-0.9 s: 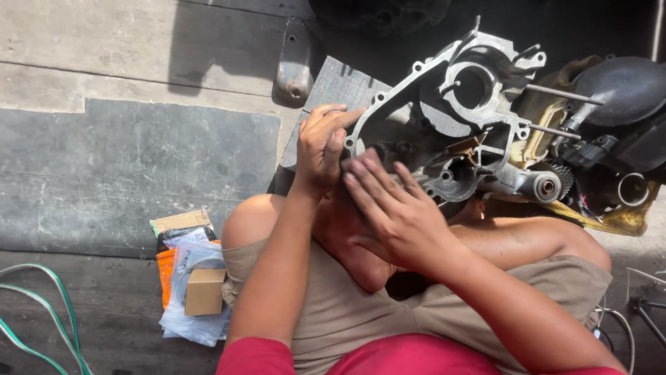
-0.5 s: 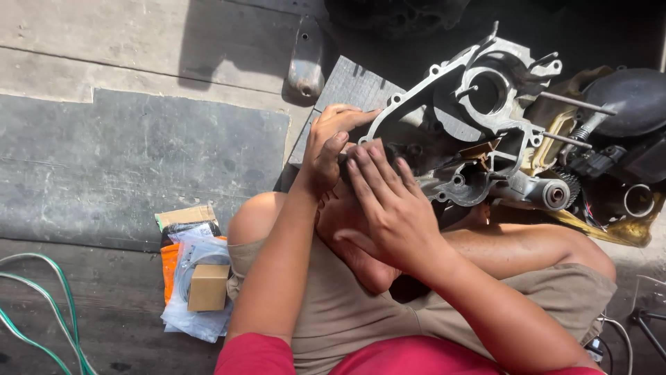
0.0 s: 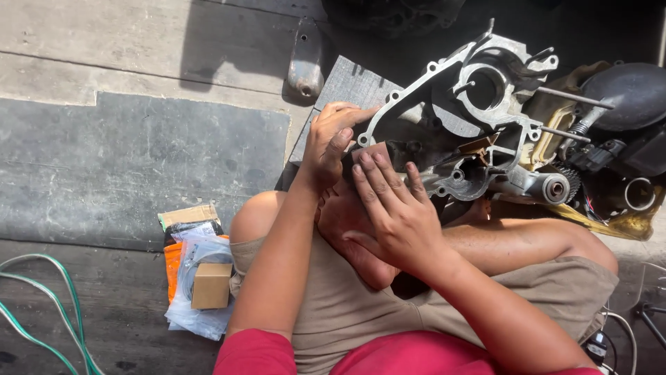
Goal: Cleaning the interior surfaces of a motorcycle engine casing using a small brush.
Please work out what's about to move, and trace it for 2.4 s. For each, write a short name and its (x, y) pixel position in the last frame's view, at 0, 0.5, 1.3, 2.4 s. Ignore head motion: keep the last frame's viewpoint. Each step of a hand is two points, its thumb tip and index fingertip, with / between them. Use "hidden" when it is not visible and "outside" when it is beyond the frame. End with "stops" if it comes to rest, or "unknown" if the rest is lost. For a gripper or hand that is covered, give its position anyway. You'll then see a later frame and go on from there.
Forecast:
brown sandpaper piece: (373, 157) (379, 181) (369, 173) (487, 253)
left hand: (349, 139)/(377, 114) (345, 138)/(378, 111) (355, 139)/(380, 114) (383, 227)/(385, 221)
right hand: (348, 232)/(360, 169) (380, 223)/(363, 192) (392, 210)/(360, 181) (472, 252)/(494, 251)

